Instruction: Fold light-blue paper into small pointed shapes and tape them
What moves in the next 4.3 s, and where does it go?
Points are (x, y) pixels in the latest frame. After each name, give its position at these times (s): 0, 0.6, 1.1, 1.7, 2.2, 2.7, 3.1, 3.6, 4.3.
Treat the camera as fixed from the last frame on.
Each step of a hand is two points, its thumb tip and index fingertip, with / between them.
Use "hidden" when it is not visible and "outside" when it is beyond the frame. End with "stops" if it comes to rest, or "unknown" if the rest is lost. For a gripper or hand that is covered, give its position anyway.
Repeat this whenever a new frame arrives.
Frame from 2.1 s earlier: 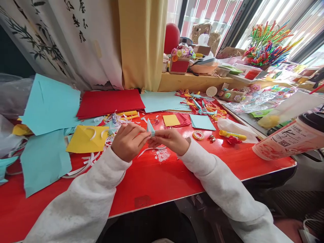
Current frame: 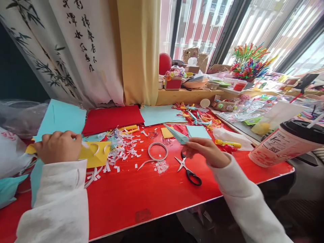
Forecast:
folded light-blue pointed paper shape: (179, 137) (223, 192) (223, 192) (223, 192) (223, 192) (231, 167) (221, 167) (218, 169) (218, 169)
small light-blue paper square: (198, 132) (198, 132) (198, 132) (198, 132) (198, 132) (198, 132) (202, 132) (196, 112) (143, 134)
white tape backing strip: (84, 143) (84, 163) stops
left hand: (80, 136)/(73, 136) (128, 138)/(128, 131) (227, 227)/(236, 213) outside (178, 177)/(177, 165) (195, 138)/(193, 132) (198, 136)/(196, 134) (189, 114)/(188, 115) (134, 134)/(135, 127)

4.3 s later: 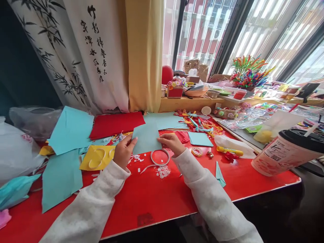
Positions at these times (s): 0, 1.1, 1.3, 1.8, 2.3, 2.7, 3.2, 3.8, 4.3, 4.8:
small light-blue paper square: (147, 138) (152, 150) (151, 149) (148, 152) (147, 152) (147, 156) (151, 154) (154, 149) (155, 143) (153, 154)
left hand: (139, 138)/(140, 132) (148, 147)/(146, 138) (147, 146)/(145, 139) (145, 145)/(143, 146) (144, 145)/(142, 147) (143, 146)/(142, 150) (150, 149)/(148, 153) (155, 153)/(150, 160) (152, 153)/(154, 153) (146, 145)/(146, 140)
right hand: (156, 139)/(158, 140) (151, 145)/(156, 153) (149, 150)/(151, 154) (147, 152)/(148, 154) (145, 158)/(149, 159) (145, 159)/(150, 160) (153, 144)/(154, 147) (159, 138)/(157, 141) (167, 133)/(162, 137) (152, 146)/(153, 146)

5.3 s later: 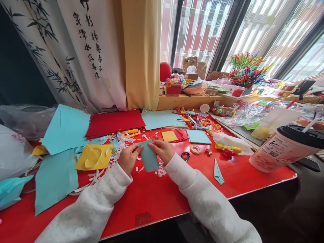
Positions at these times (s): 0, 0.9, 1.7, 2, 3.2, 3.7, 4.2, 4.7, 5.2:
small light-blue paper square: (149, 156) (148, 167) (157, 155) (162, 143) (153, 154) (149, 152) (151, 161) stops
left hand: (144, 146)/(144, 152) (150, 152)/(146, 155) (154, 154)/(148, 160) (154, 157)/(149, 163) (153, 154)/(150, 146) (141, 150)/(144, 146) (147, 149)/(148, 144) (150, 150)/(150, 145) (151, 150)/(153, 147)
right hand: (149, 144)/(153, 150) (147, 148)/(148, 149) (159, 135)/(159, 138) (169, 130)/(168, 132) (148, 146)/(158, 150) (155, 142)/(156, 139) (155, 147)/(153, 145) (155, 143)/(154, 146) (152, 145)/(154, 149)

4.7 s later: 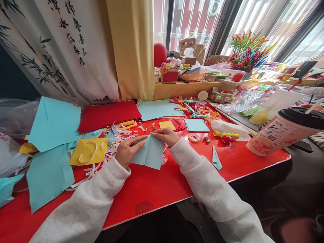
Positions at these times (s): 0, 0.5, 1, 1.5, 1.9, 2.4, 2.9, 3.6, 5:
small light-blue paper square: (149, 153) (150, 154) (150, 156) (149, 158) (150, 157) (150, 157) (150, 154) (145, 147) (139, 149)
left hand: (146, 141)/(147, 136) (147, 141)/(150, 138) (148, 144)/(149, 142) (148, 145)/(148, 143) (149, 148)/(148, 149) (149, 148)/(146, 153) (148, 147)/(148, 152) (141, 137)/(142, 135) (137, 135)/(138, 133)
right hand: (151, 134)/(151, 137) (149, 135)/(151, 140) (147, 139)/(150, 141) (147, 139)/(151, 143) (147, 141)/(148, 142) (148, 138)/(150, 141) (148, 136)/(151, 140) (150, 137)/(147, 122) (150, 141)/(140, 131)

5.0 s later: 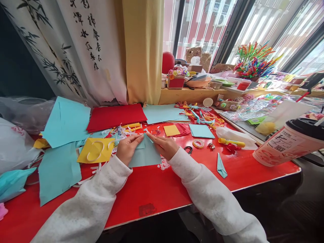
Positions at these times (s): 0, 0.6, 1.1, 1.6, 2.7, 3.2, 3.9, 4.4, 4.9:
small light-blue paper square: (145, 151) (147, 153) (149, 153) (149, 152) (149, 154) (149, 158) (150, 152) (150, 156) (147, 161)
left hand: (144, 137)/(144, 135) (145, 138)/(146, 136) (148, 140)/(149, 136) (150, 142)/(149, 136) (150, 142)/(151, 140) (149, 141)/(148, 146) (150, 142)/(149, 141) (152, 146)/(151, 148) (149, 144)/(149, 146)
right hand: (156, 143)/(147, 134) (150, 144)/(148, 135) (152, 144)/(153, 149) (152, 145)/(151, 148) (152, 149)/(147, 142) (151, 153)/(146, 143) (152, 144)/(152, 147) (151, 149)/(153, 151) (153, 159)/(151, 157)

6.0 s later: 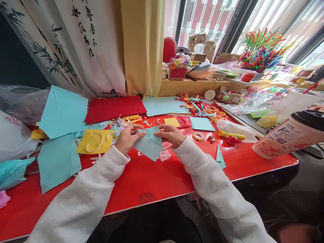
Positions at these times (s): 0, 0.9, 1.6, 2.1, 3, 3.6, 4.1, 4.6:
small light-blue paper square: (149, 143) (144, 140) (146, 147) (145, 147) (146, 146) (149, 150) (151, 152) (152, 149)
left hand: (148, 132)/(144, 127) (146, 131)/(146, 124) (149, 136)/(148, 133) (149, 137)/(149, 133) (148, 135)/(150, 131) (151, 140)/(151, 139) (152, 142)/(150, 145) (152, 143)/(149, 147)
right hand: (153, 134)/(154, 132) (158, 131)/(153, 127) (155, 134)/(150, 131) (152, 134)/(152, 134) (153, 130)/(153, 134) (152, 135)/(152, 139) (152, 133)/(154, 136) (155, 131)/(156, 133)

